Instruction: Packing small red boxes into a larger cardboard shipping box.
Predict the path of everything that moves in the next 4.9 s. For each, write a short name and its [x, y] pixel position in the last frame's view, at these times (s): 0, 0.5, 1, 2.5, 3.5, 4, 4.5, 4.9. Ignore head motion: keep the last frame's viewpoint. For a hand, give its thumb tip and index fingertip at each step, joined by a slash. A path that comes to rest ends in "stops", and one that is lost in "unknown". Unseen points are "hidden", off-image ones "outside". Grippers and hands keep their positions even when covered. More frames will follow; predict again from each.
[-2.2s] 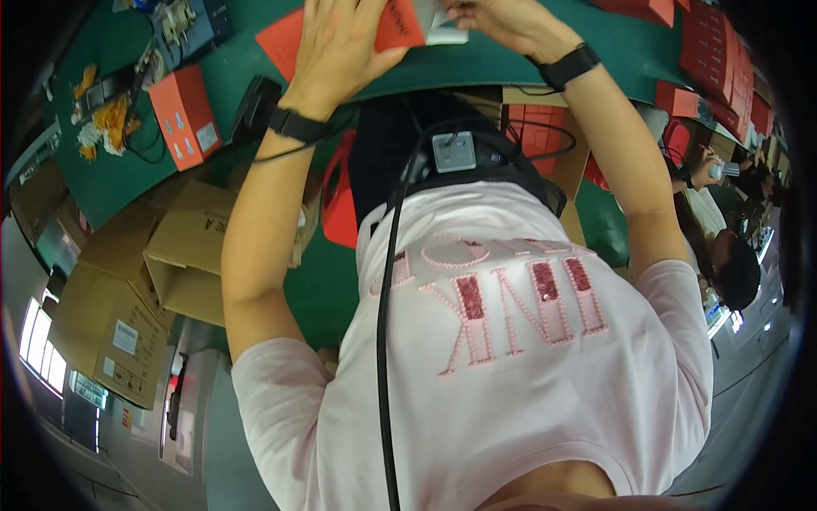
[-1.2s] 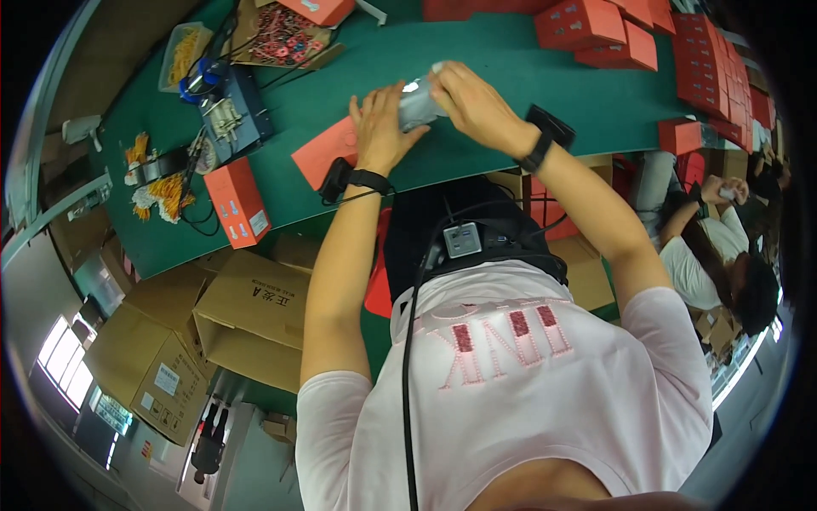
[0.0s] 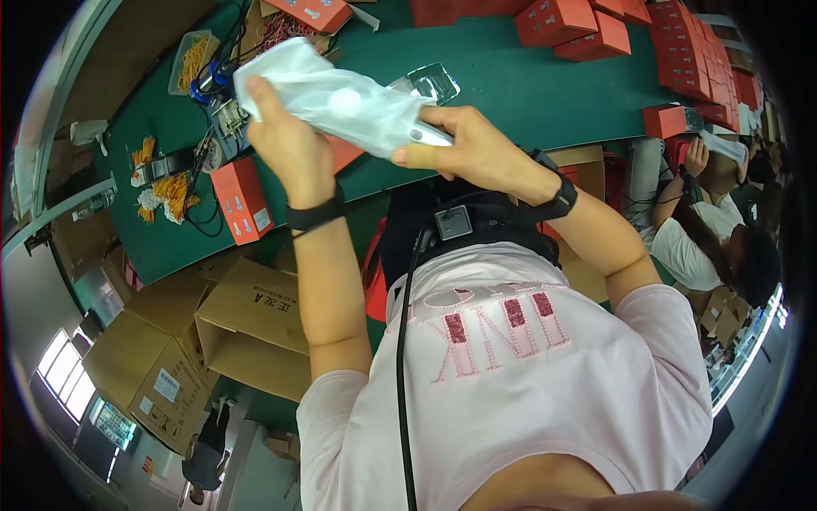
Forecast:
red handheld fan box: [340, 152] [340, 152] [340, 152] [340, 152] [346, 143] [380, 109] [395, 99] [400, 93]
white protective bag: [334, 100] [333, 93] [337, 92] [374, 94] [402, 105] [411, 95] hidden hidden
clear plastic tray: [428, 87] [428, 87] [428, 87] [428, 87] [407, 96] [398, 94] [374, 121] [381, 119]
left hand: [250, 81]/[288, 65] [271, 81]/[303, 56] [266, 74]/[300, 53] [387, 82]/[398, 70] [389, 142]/[357, 99] [418, 127]/[368, 89] [420, 124]/[380, 90] [423, 114]/[379, 85]
right hand: [404, 158]/[396, 137] [434, 145]/[408, 117] [443, 148]/[418, 114] [439, 111]/[429, 74] [405, 125]/[382, 101] [428, 130]/[420, 75] [398, 62]/[423, 8] [394, 93]/[400, 41]

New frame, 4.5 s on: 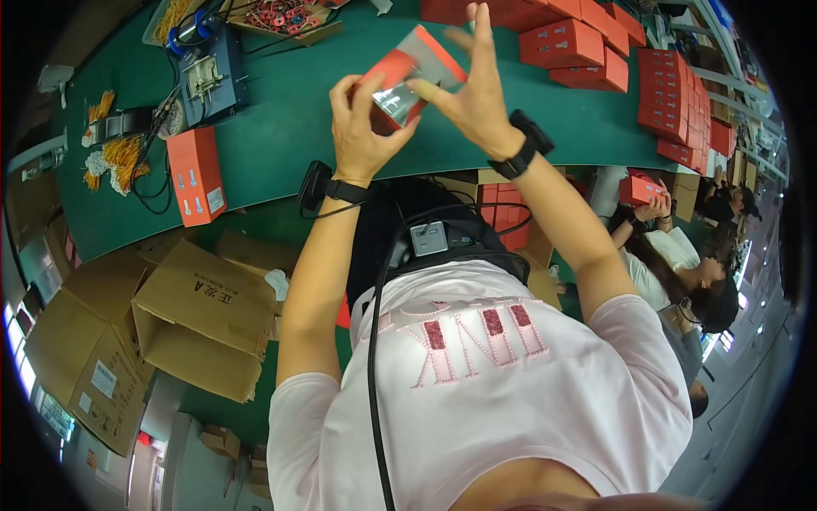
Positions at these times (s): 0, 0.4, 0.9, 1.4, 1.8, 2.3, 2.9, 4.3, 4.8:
red handheld fan box: [398, 87] [396, 83] [423, 106] [464, 104] [601, 71] stops
red handheld fan box: [197, 175] [197, 175] [197, 175] [197, 175] [197, 175] [281, 179] [558, 110] [501, 143] [489, 161]
left hand: [412, 119]/[382, 74] [417, 109]/[381, 68] [457, 120]/[406, 47] [485, 149]/[437, 56] [246, 179]/[178, 216] [268, 194]/[228, 178] [534, 154]/[553, 44] [481, 171]/[522, 107] [472, 191]/[519, 130]
right hand: [424, 47]/outside [394, 81]/[414, 28] [443, 88]/[437, 54] [469, 115]/[491, 57] [539, 58]/[536, 19] [386, 194]/[323, 134] [592, 172]/[589, 88] [511, 163]/[526, 119] [513, 176]/[520, 125]

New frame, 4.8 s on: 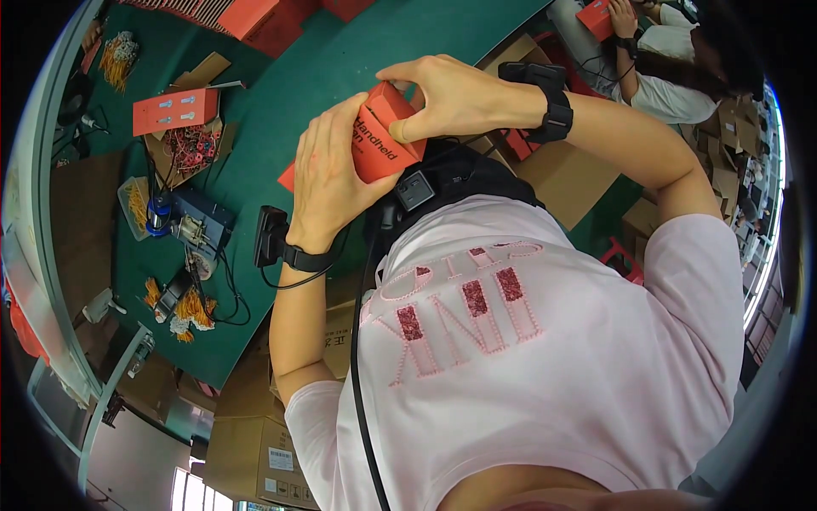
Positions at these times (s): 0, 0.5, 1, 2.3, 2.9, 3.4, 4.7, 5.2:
red handheld fan box: [373, 138] [350, 142] [341, 151] [301, 159] [296, 163] [297, 168] [252, 195] [252, 195]
white protective bag: hidden hidden hidden [352, 98] [357, 97] [349, 101] [290, 88] [311, 113]
silver handheld fan: hidden hidden hidden hidden hidden hidden [372, 79] [400, 133]
clear plastic tray: hidden hidden [343, 144] [357, 93] [357, 99] [349, 104] hidden [357, 83]
left hand: [392, 164]/[366, 95] [370, 174]/[323, 115] [361, 180]/[303, 121] [334, 159]/[305, 117] [366, 116]/[337, 84] [359, 118]/[329, 87] [206, 98]/[233, 69] [271, 104]/[286, 81]
right hand: [401, 130]/[387, 74] [401, 101]/[346, 96] [391, 149]/[355, 125] [396, 80]/[384, 71] [362, 71]/[360, 68] [347, 82]/[345, 74] [340, 113]/[329, 64] [365, 146]/[349, 109]

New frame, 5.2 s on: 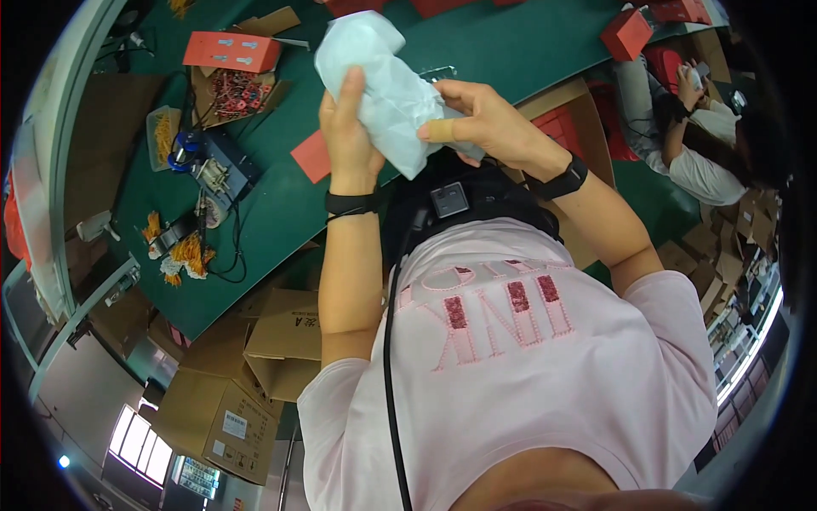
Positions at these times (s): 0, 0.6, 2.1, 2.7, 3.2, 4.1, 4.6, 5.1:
red handheld fan box: [313, 156] [313, 156] [313, 156] [313, 156] [313, 156] [339, 142] [338, 142] [382, 102]
white protective bag: [379, 92] [356, 87] [403, 60] [408, 82] [519, 161] [399, 108] [419, 100] hidden
silver handheld fan: [460, 138] [420, 109] hidden hidden hidden hidden hidden hidden
clear plastic tray: [437, 75] [437, 75] [437, 75] [437, 75] [437, 75] [437, 75] [413, 85] [364, 94]
left hand: [345, 70]/[362, 54] [315, 82]/[349, 63] [381, 63]/[405, 36] [394, 72]/[406, 55] [459, 148]/[485, 108] [385, 142]/[360, 101] [385, 143]/[385, 100] [404, 131]/[347, 97]
right hand: [426, 139]/[415, 100] [438, 128]/[425, 113] [448, 118]/[486, 32] [491, 95]/[475, 74] [503, 133]/[472, 121] [402, 107]/[403, 94] [469, 64]/[465, 54] [418, 140]/[398, 90]

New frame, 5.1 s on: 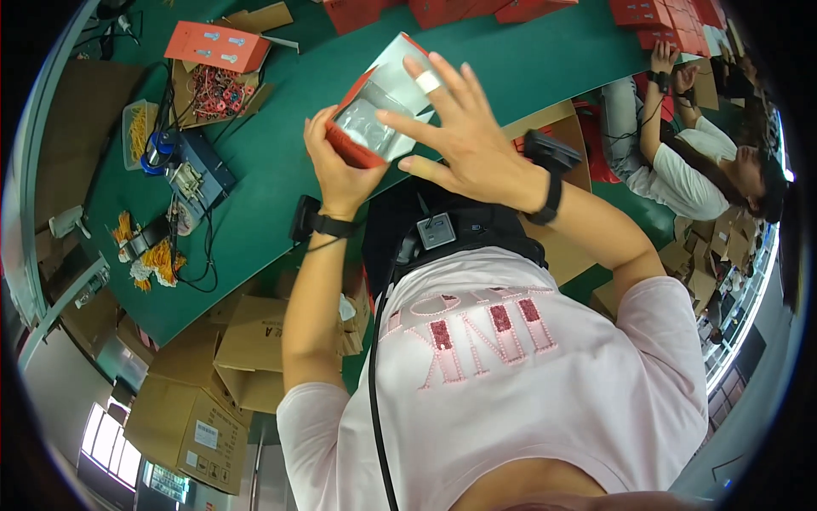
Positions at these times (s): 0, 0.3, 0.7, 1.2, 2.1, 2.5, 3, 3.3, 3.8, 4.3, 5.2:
red handheld fan box: [536, 9] [536, 9] [536, 9] [536, 9] [536, 9] [536, 9] outside [554, 14] [583, 20] [583, 20] [549, 16]
red handheld fan box: [373, 118] [389, 103] [398, 128] [408, 103] [391, 3] [384, 4] [373, 5] [403, 47] [381, 78] [388, 72] [424, 59]
red handheld fan box: outside outside outside outside outside outside outside [455, 24] [458, 35] stops
red handheld fan box: outside outside outside outside outside outside outside [509, 10] [506, 19] stops
red handheld fan box: hidden hidden hidden hidden hidden hidden hidden hidden hidden [642, 30] [571, 15]
clear plastic tray: [368, 124] [354, 133] [357, 169] hidden hidden hidden hidden hidden hidden hidden hidden
left hand: [392, 149]/[336, 109] [415, 134]/[339, 95] [419, 149]/[366, 106] [428, 130]/[375, 87] [367, 153]/[346, 133] [367, 52]/[356, 56] outside/[368, 10] [392, 51]/[382, 56] [376, 77]/[372, 78] [380, 70]/[376, 73] [536, 40]/outside
right hand: [410, 165]/[394, 109] [433, 129]/[447, 25] [397, 141]/[395, 87] [409, 135]/[387, 106] [410, 6]/outside [497, 5]/outside outside [547, 18]/[534, 22] [552, 23]/[555, 19] [647, 11]/[667, 19] [584, 11]/[567, 15]

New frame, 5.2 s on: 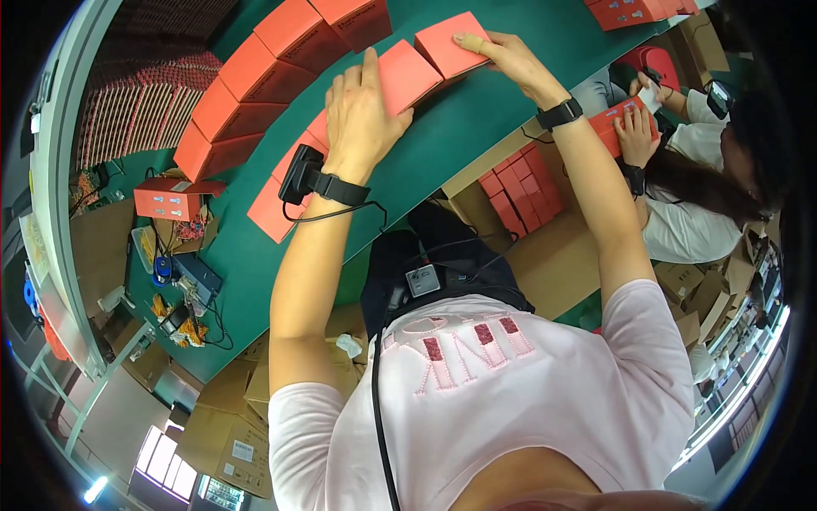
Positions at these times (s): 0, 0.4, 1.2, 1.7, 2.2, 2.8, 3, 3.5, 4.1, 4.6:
red handheld fan box: [403, 77] [401, 81] [427, 73] [494, 129] [520, 354] [513, 256] [509, 247] [498, 236] [481, 230] [484, 225]
red handheld fan box: [274, 211] [274, 211] [274, 211] [261, 223] [446, 241] [478, 195] [475, 186] [461, 180] [448, 175] [443, 180]
red handheld fan box: [292, 166] [292, 166] [292, 166] [305, 194] [472, 280] [488, 215] [485, 206] [473, 200] [456, 195] [458, 194]
red handheld fan box: [322, 126] [322, 126] [322, 126] [363, 166] [503, 325] [502, 236] [499, 227] [485, 218] [467, 214] [466, 214]
red handheld fan box: [453, 45] [439, 42] hidden hidden [534, 387] [526, 278] [523, 267] [509, 253] [496, 244] [497, 243]
left hand: [404, 111]/[370, 52] [398, 112]/[369, 55] [222, 224]/[255, 216] [258, 205]/[269, 197] [457, 259]/[448, 233] [482, 190]/[466, 183] [484, 183]/[469, 176] [476, 178]/[455, 171] [464, 171]/[452, 171] [470, 184]/[457, 190]
right hand: [456, 39]/[459, 42] [440, 39]/[448, 43] [423, 16]/[432, 24] [509, 115]/[491, 102] [527, 391]/[533, 372] [530, 278]/[526, 271] [527, 266]/[517, 260] [503, 253]/[500, 250] [494, 238]/[486, 239] [498, 230]/[492, 226]

